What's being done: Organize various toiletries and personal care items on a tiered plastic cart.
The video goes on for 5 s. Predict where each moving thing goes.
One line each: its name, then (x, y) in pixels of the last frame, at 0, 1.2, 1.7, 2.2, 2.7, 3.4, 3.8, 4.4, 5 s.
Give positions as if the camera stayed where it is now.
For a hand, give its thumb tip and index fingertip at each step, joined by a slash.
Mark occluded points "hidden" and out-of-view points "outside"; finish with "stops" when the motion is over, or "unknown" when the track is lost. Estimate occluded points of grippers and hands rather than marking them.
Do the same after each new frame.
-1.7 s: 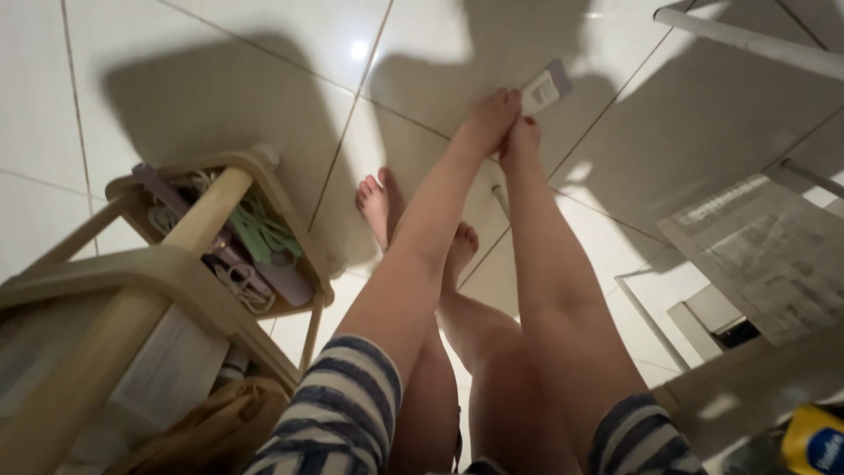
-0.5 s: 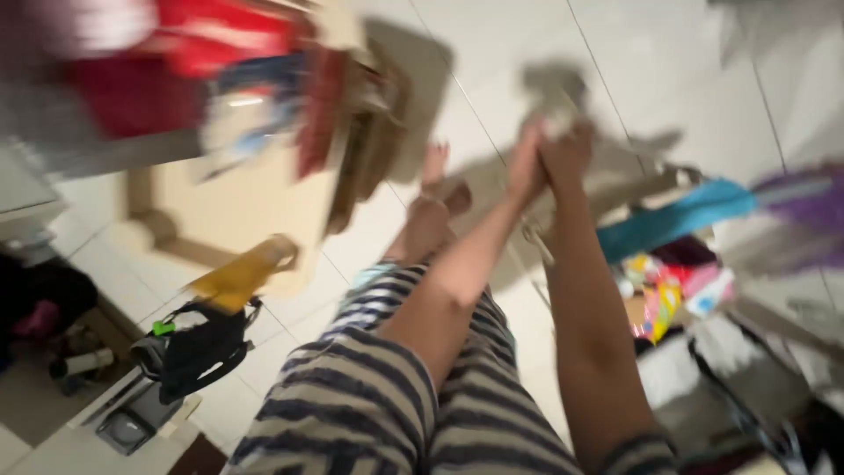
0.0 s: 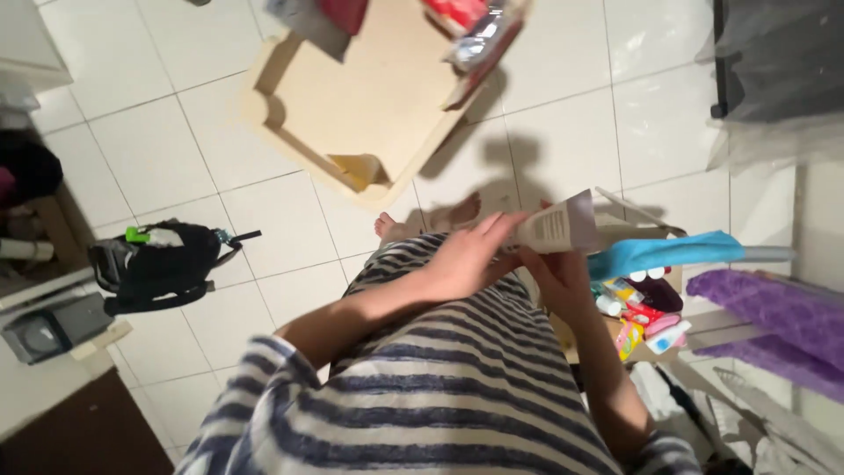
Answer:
white tube with lavender end: (557, 226) (263, 69) stops
yellow Vaseline tube: (353, 169) (353, 169) (331, 156) (253, 110) (271, 104) (265, 109) stops
yellow Vaseline tube: (597, 274) (597, 274) (597, 274) (597, 274) (597, 274) (597, 274) (597, 274) (597, 274) (738, 375)
left hand: (511, 258)/(525, 210) (259, 84)/(233, 59) (247, 112)/(217, 82) (261, 138)/(232, 95) (261, 142)/(233, 125) (489, 315)/(517, 284) (629, 389)/(645, 379) (641, 310)/(658, 297) (747, 392)/(746, 354)
right hand: (529, 251)/(546, 211) (325, 117)/(304, 100) (313, 185)/(294, 145) (236, 129)/(224, 106) (270, 116)/(270, 92) (511, 306)/(509, 273) (633, 388)/(642, 375) (640, 306)/(655, 299) (746, 429)/(774, 447)

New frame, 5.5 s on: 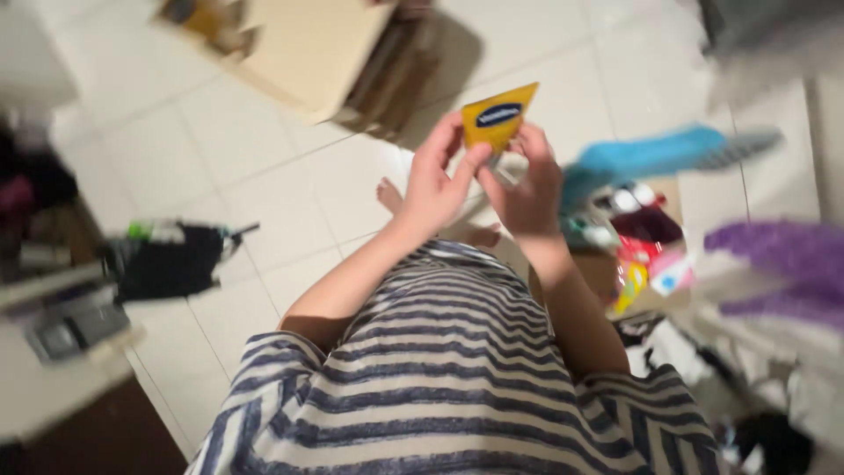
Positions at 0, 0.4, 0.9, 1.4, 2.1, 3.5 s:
yellow Vaseline tube: (496, 125) (231, 39) (219, 37) (229, 47) (220, 49) (220, 49)
dark bottle with white cap: (624, 201) (624, 201) (624, 201) (624, 201) hidden (658, 215)
dark bottle with white cap: (642, 194) (642, 194) (642, 194) (642, 194) hidden (676, 217)
left hand: (486, 146)/(482, 109) (217, 52)/(200, 32) (207, 49)/(186, 35) (218, 70)/(187, 63) (532, 230)/(559, 192) (650, 228)/(670, 207)
right hand: (476, 163)/(504, 125) (254, 58)/(239, 21) (229, 55)/(225, 33) (256, 65)/(232, 21) (527, 215)/(528, 196) (685, 232)/(708, 219)

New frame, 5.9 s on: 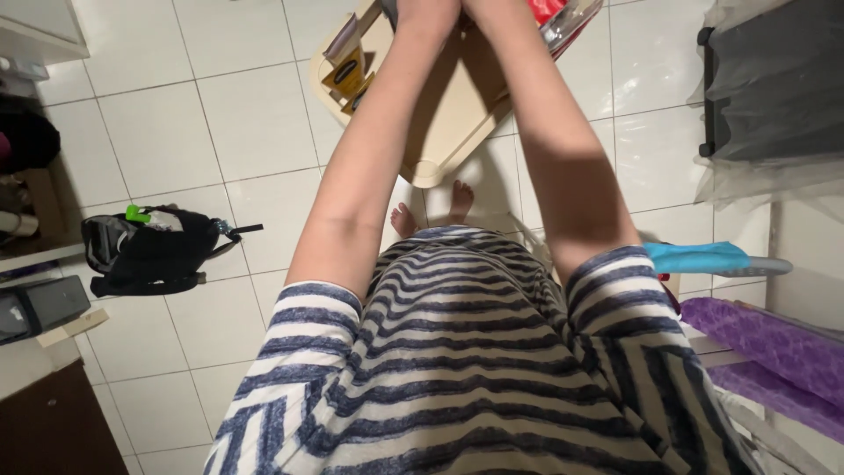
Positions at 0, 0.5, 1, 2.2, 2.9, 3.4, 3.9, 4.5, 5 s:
clear green bottle with white cap: (704, 321) (704, 321) (704, 321) (704, 321) (650, 312) (680, 342) (613, 310) (577, 240) (476, 41)

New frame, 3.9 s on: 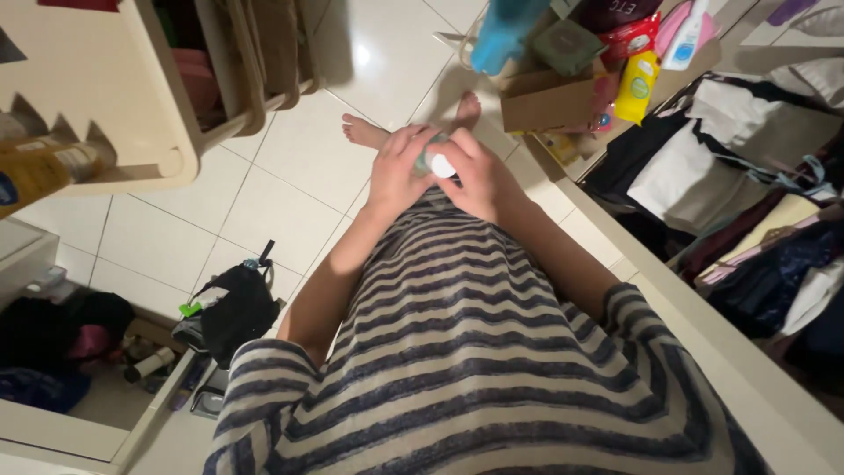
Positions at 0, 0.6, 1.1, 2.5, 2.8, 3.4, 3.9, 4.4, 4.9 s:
clear green bottle with white cap: (437, 160) (205, 209) outside outside outside outside outside hidden hidden
brown paper bag with colorful packets: (554, 102) (554, 102) (554, 102) (554, 102) (554, 102) (554, 102) (554, 102) (554, 102) (536, 102)
left hand: (437, 175)/(435, 130) (256, 209)/(172, 167) outside outside outside (25, 141)/outside (361, 131)/(356, 90) (507, 145)/(506, 136) (500, 100)/(489, 106)
right hand: (437, 176)/(431, 148) (220, 226)/(192, 176) outside outside outside (40, 118)/outside (371, 165)/(376, 111) (524, 158)/(547, 143) (541, 129)/(540, 125)

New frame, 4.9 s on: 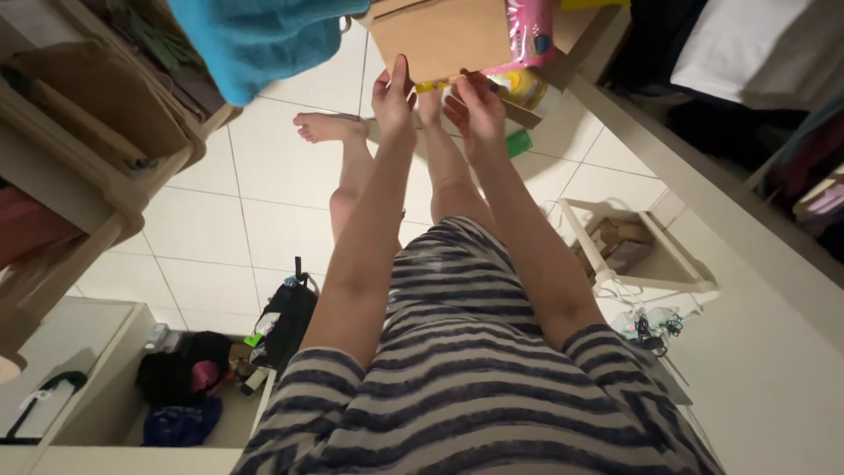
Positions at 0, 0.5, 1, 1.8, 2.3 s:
brown paper bag with colorful packets: (451, 37) (464, 59) (460, 6) (388, 3) (387, 25)
left hand: (398, 60)/(395, 69) (422, 120)/(405, 108) (436, 61)/(396, 12) (404, 64)/(404, 40) (437, 81)/(441, 90)
right hand: (463, 81)/(464, 71) (452, 92)/(458, 81) (479, 55)/(500, 20) (448, 87)/(461, 43) (477, 79)/(481, 42)

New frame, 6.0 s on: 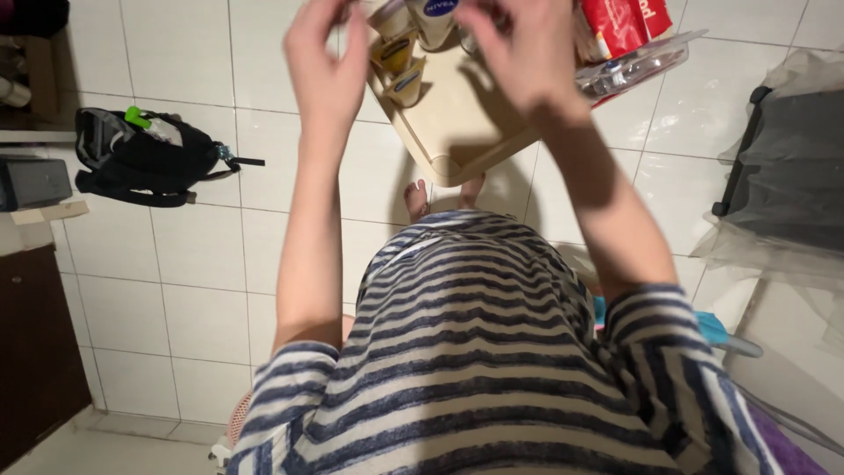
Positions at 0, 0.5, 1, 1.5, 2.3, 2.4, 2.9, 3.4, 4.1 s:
yellow Vaseline tube: (394, 53) (422, 49) (439, 51) (450, 59) (558, 40) (563, 34) (594, 30) stops
yellow Vaseline tube: (406, 83) (419, 83) (437, 84) (477, 79) (533, 62) (535, 57) (561, 43) (556, 28) (556, 28)
left hand: (366, 13)/(363, 3) (399, 74)/(399, 47) (404, 86)/(423, 46) (442, 88)/(442, 46) (521, 83)/(522, 48) (530, 77)/(529, 40) (543, 68)/(546, 28) (527, 58)/(528, 42) (545, 96)/(540, 51)

